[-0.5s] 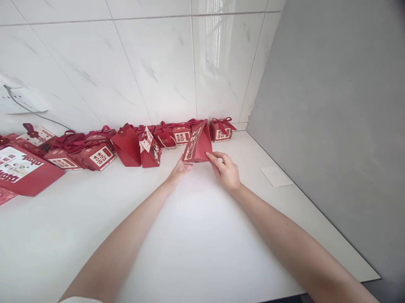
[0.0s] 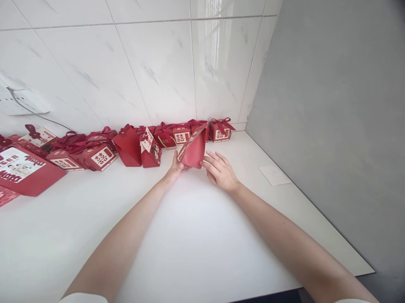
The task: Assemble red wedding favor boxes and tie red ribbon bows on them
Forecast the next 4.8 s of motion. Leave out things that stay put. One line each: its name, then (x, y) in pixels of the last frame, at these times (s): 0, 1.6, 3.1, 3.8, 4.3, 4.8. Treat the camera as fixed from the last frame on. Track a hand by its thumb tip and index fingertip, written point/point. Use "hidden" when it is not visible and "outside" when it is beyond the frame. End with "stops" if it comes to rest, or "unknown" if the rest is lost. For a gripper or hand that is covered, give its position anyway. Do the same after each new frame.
red triangular favor box with printed front: (194, 150) (205, 161) hidden outside outside hidden
left hand: (182, 163)/(179, 148) (197, 177)/(190, 152) unknown
right hand: (210, 169)/(200, 164) (192, 176)/(190, 176) (184, 286)/(189, 289) (188, 270)/(192, 275) stops

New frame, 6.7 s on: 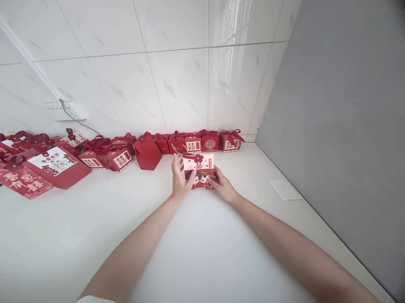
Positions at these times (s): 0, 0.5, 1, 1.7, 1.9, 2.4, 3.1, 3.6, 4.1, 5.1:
left hand: (195, 172)/(176, 154) (196, 172)/(187, 156) (188, 169)/(184, 158) (192, 167)/(195, 162) (191, 167)/(198, 166) (190, 166)/(198, 166) stops
right hand: (208, 178)/(209, 164) (216, 170)/(216, 163) (211, 178)/(207, 164) (217, 168)/(221, 158) (220, 167)/(215, 163) (218, 167)/(214, 168) stops

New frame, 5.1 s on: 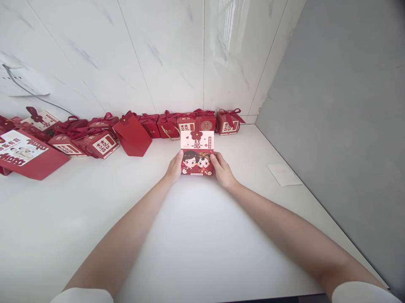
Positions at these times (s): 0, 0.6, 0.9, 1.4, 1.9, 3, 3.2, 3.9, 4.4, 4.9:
red favor box with cartoon couple and cream flap: (197, 153) (197, 153) (197, 153) (197, 153) (197, 154) (198, 152) (200, 151) (196, 142) (194, 146) (196, 150)
left hand: (181, 150)/(192, 151) (181, 150)/(192, 151) (181, 150)/(192, 151) (182, 150)/(192, 151) (181, 150)/(192, 151) (191, 160)/(194, 145) (193, 159)/(196, 146) (184, 152)/(187, 145) (181, 150)/(192, 154) (175, 149)/(193, 151)

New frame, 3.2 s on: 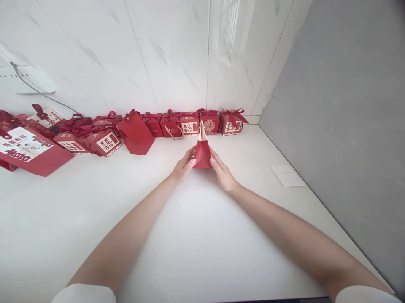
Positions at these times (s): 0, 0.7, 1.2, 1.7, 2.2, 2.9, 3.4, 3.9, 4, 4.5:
red favor box with cartoon couple and cream flap: (202, 150) (199, 142) (197, 145) (199, 149) (207, 152) (208, 153) (199, 160) (204, 163) stops
left hand: (196, 158)/(199, 146) (187, 151)/(190, 144) (184, 149)/(194, 153) (178, 148)/(196, 151) (195, 158)/(199, 156) (192, 156)/(198, 154) (195, 159)/(187, 145) (203, 171)/(202, 159) stops
right hand: (211, 158)/(207, 145) (206, 164)/(214, 144) (206, 165)/(209, 147) (202, 169)/(207, 147) (220, 151)/(210, 156) (219, 152)/(212, 152) (219, 161)/(216, 163) (202, 142)/(185, 139) (207, 142)/(191, 138) (230, 146)/(220, 145)

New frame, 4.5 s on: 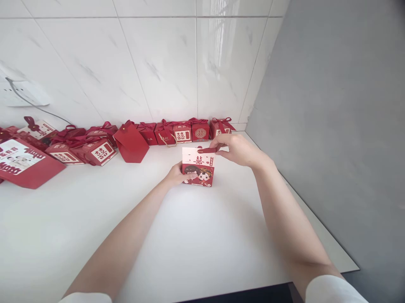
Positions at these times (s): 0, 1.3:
red favor box with cartoon couple and cream flap: (198, 167) (208, 166)
left hand: (198, 175)/(196, 164) (201, 183)/(200, 165)
right hand: (220, 151)/(211, 151) (214, 175)/(207, 163)

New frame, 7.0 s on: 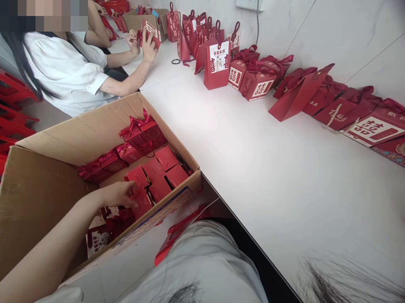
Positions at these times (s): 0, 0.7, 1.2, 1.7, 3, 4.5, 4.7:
plain red favor box with strap and window: (300, 95) (300, 95) (300, 95) (300, 84) outside (378, 168) (375, 166)

